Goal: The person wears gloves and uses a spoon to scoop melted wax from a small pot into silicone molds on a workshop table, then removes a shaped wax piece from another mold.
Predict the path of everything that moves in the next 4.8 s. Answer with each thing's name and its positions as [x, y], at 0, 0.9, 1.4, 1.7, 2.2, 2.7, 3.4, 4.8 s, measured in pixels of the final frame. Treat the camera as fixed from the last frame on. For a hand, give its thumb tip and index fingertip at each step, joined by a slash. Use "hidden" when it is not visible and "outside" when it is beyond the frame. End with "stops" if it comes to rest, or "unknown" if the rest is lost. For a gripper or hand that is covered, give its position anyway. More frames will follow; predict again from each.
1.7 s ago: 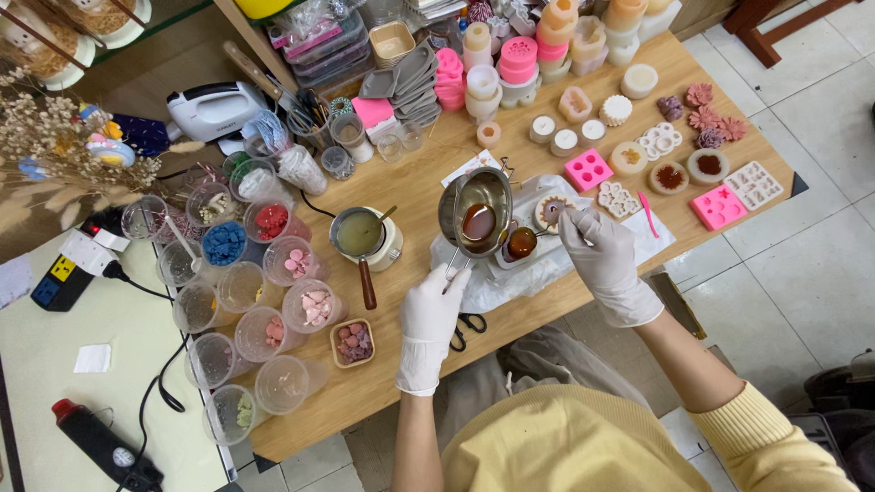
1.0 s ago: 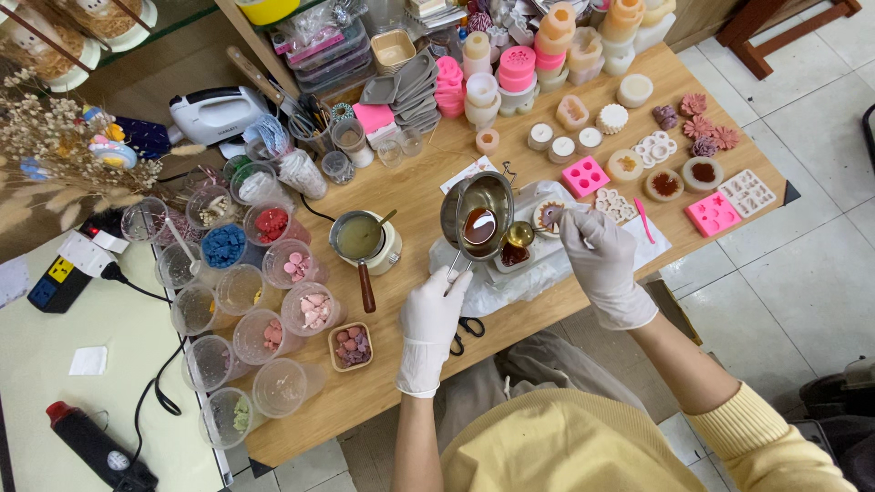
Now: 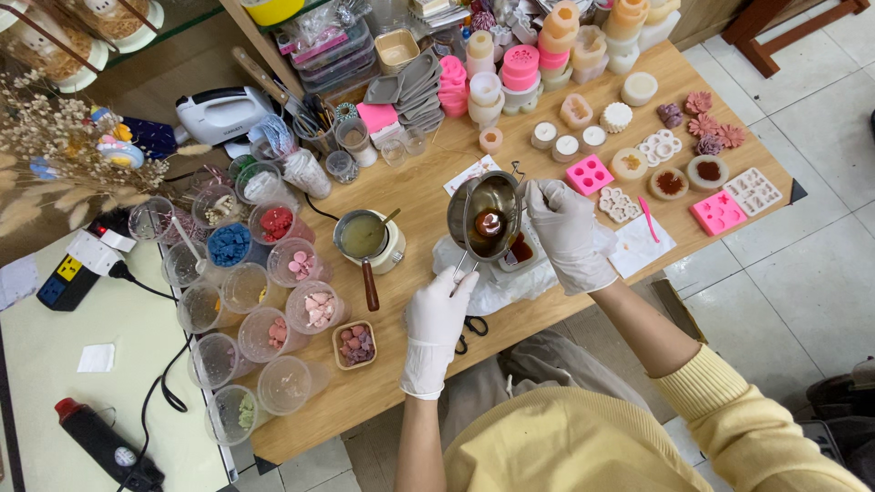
steel melting pot with wire handle: [485, 215] [480, 210] [478, 206] [478, 207] [484, 212] [482, 211] [474, 207] [469, 207]
small metal ladle spoon: [489, 223] [518, 241] [524, 230] [524, 238] [496, 200] [490, 219] [517, 243] [512, 226]
right hand: [529, 187]/[526, 191] [564, 208]/[558, 209] [555, 238]/[556, 232] [552, 229]/[556, 230] [515, 199]/[519, 195] [537, 180]/[528, 188] [568, 210]/[560, 214] [566, 185]/[554, 193]

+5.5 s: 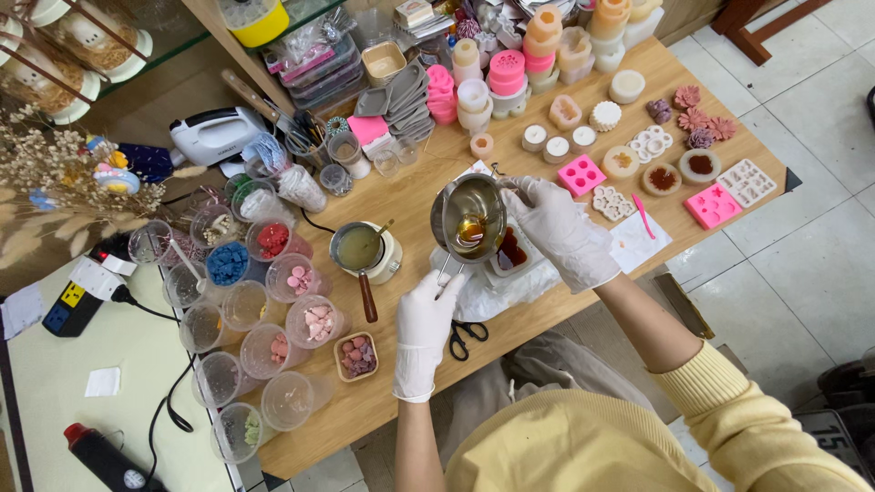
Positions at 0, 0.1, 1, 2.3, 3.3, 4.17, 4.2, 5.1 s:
steel melting pot with wire handle: [469, 217] [469, 216] [469, 211] [464, 208] [461, 216] [465, 238] [464, 240] [445, 260]
small metal ladle spoon: [470, 231] [471, 229] [474, 261] stops
pink spatula: [643, 216] [643, 216] [641, 207] [643, 193] [661, 200] [546, 244] [541, 245] [506, 276]
left hand: [461, 279]/[453, 289] [463, 278]/[453, 291] [458, 274]/[452, 286] [449, 269]/[451, 284] [440, 280]/[443, 298] [433, 307]/[435, 328] [432, 309]/[434, 329] [416, 327]/[418, 345]
right hand: [504, 195]/[504, 182] [507, 195]/[507, 176] [643, 222]/[655, 215] [644, 209]/[653, 205] [676, 200]/[678, 199] [563, 245]/[563, 236] [559, 246]/[560, 238] [521, 276]/[519, 264]

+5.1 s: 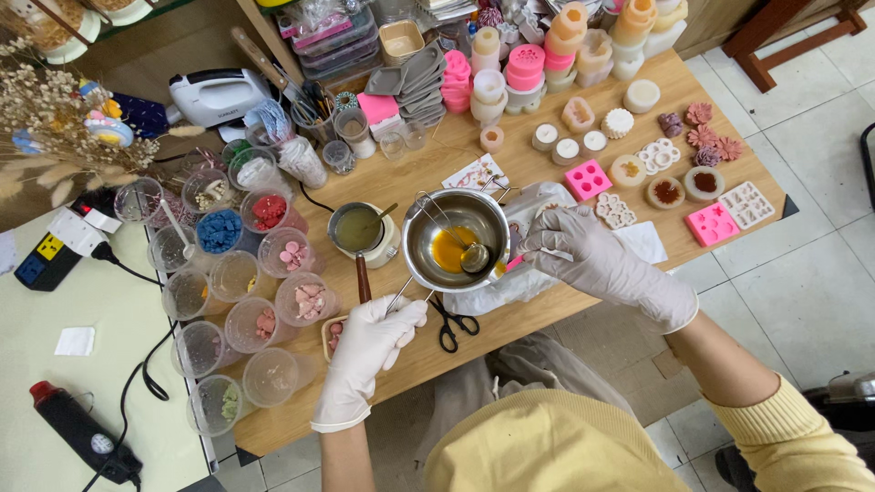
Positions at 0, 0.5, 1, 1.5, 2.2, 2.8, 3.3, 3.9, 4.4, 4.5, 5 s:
steel melting pot with wire handle: [455, 241] [452, 245] [439, 254] [409, 266] [402, 298] [397, 292] [401, 287] stops
pink spatula: [517, 261] [503, 246] [497, 250] [489, 239] [466, 283] [466, 286] [460, 293] [465, 274] [463, 289] [466, 278] [463, 292]
left hand: [419, 305]/[420, 323] [424, 309]/[422, 328] [417, 318]/[417, 336] [407, 336]/[407, 352] [434, 367]/[437, 378] [429, 363]/[432, 377] [435, 355]/[437, 371] stops
right hand: [530, 263]/[529, 251] [518, 253]/[521, 244] [526, 263]/[514, 246] [509, 247]/[511, 233] [489, 291]/[480, 280] [482, 289]/[478, 283] [471, 297]/[475, 295] [480, 277]/[482, 272] [475, 294]/[476, 287] [480, 285]/[481, 277] [478, 299]/[480, 292]

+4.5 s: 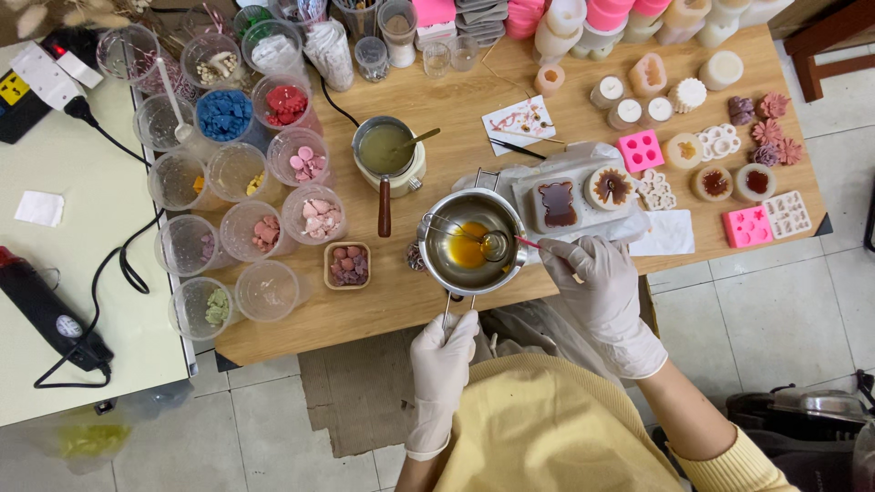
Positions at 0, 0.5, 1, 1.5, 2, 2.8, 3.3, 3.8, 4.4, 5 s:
steel melting pot with wire handle: [473, 241] [469, 241] [478, 243] [481, 243] [466, 238] [495, 95] [452, 124] [448, 122] [453, 110] [453, 110]
pink spatula: [530, 243] [521, 257] [520, 261] [518, 264] [521, 251] [728, 236] [662, 248] [649, 238] [640, 235] [640, 235]
left hand: [470, 317]/[471, 334] [472, 315]/[469, 331] [478, 318]/[474, 335] [475, 317]/[474, 333] [466, 313]/[466, 331] [512, 148]/[504, 159] [475, 163]/[470, 174] [478, 163]/[461, 168] [579, 276]/[574, 271] outside
right hand: [545, 254]/[550, 246] [539, 269]/[544, 262] [552, 262]/[531, 248] [556, 280]/[530, 259] [540, 256]/[547, 253] [752, 246]/[752, 240] [674, 244]/[680, 241] [664, 227]/[667, 228] [710, 261]/[704, 258] [709, 235]/[702, 239]

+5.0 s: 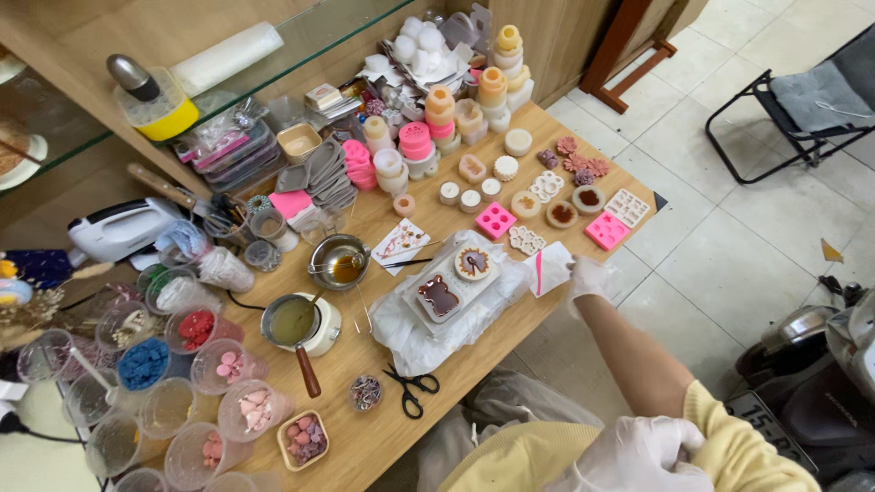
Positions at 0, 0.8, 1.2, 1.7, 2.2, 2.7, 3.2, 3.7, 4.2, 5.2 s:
round flower mold with brown wax: [473, 261] [473, 261] [473, 261] [467, 266] [458, 266] [457, 257] [449, 232] [454, 245] [487, 231] [570, 226]
left hand: [690, 464]/[688, 453] [321, 210]/[302, 199] [290, 236]/[270, 227] [356, 338]/[340, 322] [357, 399]/[340, 379] [361, 398]/[341, 380] [379, 339]/[394, 318] [425, 257]/[452, 247] [452, 271]/[481, 262] [481, 306]/[506, 302]
right hand: [569, 257]/[569, 261] outside/[344, 482] outside/[388, 472] [478, 284]/[442, 255] [457, 286]/[430, 261] [455, 279]/[425, 255] [445, 257]/[417, 230] [447, 275]/[421, 241] [491, 256]/[459, 227] [571, 238]/[559, 216]

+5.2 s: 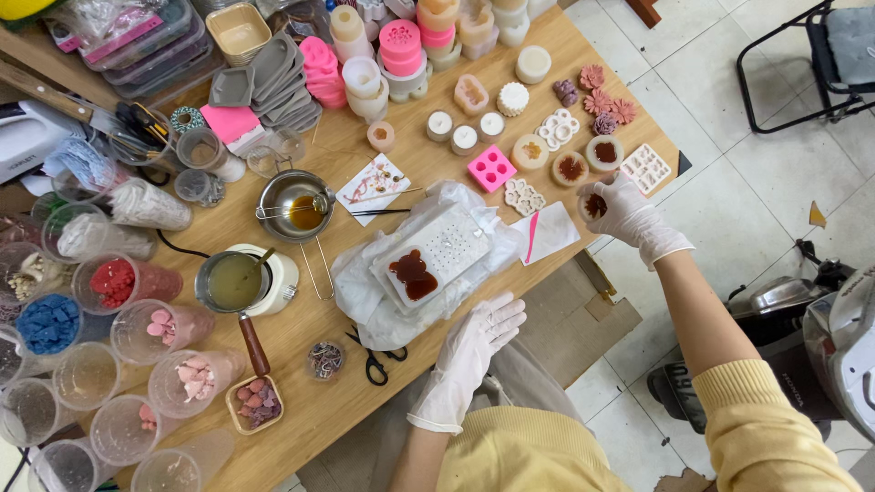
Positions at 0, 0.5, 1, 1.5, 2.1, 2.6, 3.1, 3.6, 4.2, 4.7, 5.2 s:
round flower mold with brown wax: [593, 205] [587, 215] [586, 218] [595, 225] stops
white multi-flower silicone mold: [524, 197] [524, 197] [524, 197] [524, 197] [524, 197] [532, 199] [570, 198] [652, 193] [632, 202] stops
white paper tissue: [545, 232] [545, 232] [545, 232] [545, 232] [542, 251] stops
left hand: [481, 304]/[509, 298] [486, 307]/[513, 304] [495, 311]/[519, 309] [499, 340]/[520, 334] [496, 354]/[523, 349] [463, 372]/[490, 364] [492, 359]/[512, 371] [460, 398]/[482, 377] [445, 412]/[452, 384] [398, 452]/[403, 421] [383, 460]/[388, 431]
right hand: [594, 223]/[584, 193] [585, 236]/[578, 201] [581, 231]/[577, 197] [533, 273]/[547, 240] [524, 301]/[533, 267] [533, 217]/[547, 186] [559, 209]/[577, 187] [633, 194]/[667, 197] [434, 320]/[454, 242] [425, 320]/[379, 289] [416, 307]/[378, 295]

